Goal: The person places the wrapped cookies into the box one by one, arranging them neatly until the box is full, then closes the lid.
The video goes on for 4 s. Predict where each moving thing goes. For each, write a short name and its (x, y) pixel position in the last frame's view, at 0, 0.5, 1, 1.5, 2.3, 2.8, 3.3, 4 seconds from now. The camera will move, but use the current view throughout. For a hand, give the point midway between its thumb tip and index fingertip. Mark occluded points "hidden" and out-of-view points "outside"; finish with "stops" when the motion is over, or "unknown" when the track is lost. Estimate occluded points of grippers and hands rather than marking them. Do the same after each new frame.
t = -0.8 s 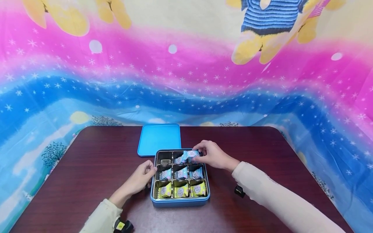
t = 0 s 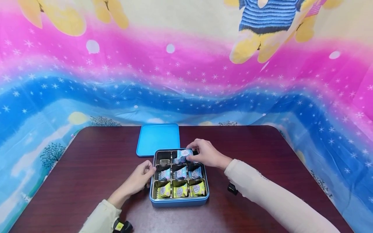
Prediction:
light blue wrapped cookie: (186, 153) (182, 154) (176, 156) (172, 156) (167, 158) stops
right hand: (187, 154) (184, 155) (178, 157) (174, 157) (168, 158) (168, 160) (167, 159) (169, 155)

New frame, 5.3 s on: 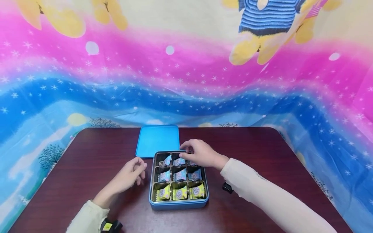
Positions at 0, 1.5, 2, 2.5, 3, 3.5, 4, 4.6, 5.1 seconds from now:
left hand: (147, 167) (137, 149) (140, 146) (141, 143) (139, 142) (139, 146) (136, 148) stops
right hand: (181, 153) (198, 149) (199, 147) (201, 146) (200, 147) (198, 148) stops

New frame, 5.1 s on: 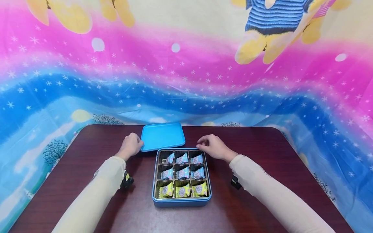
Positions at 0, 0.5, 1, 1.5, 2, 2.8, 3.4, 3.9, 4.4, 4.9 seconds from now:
blue square tin lid: (163, 137) (163, 133) (167, 132) (176, 133) (182, 136) (183, 145) (185, 147) (185, 148) (186, 145) (188, 142)
left hand: (139, 145) (138, 143) (142, 142) (150, 140) (157, 142) (159, 149) (160, 152) (160, 152) (160, 153) (160, 149)
right hand: (199, 145) (200, 144) (201, 140) (203, 133) (207, 135) (209, 146) (211, 148) (212, 149) (213, 148) (215, 147)

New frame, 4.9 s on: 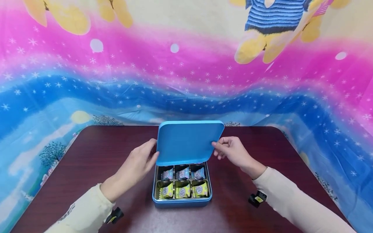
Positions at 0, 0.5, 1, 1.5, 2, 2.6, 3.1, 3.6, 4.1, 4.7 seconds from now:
blue square tin lid: (188, 142) (193, 148) (185, 151) (185, 154) (184, 161) (183, 170) (182, 172) stops
left hand: (160, 150) (157, 149) (155, 144) (163, 149) (162, 157) (163, 167) (162, 170) stops
right hand: (215, 148) (215, 145) (212, 150) (214, 146) (207, 159) (205, 166) (203, 168) stops

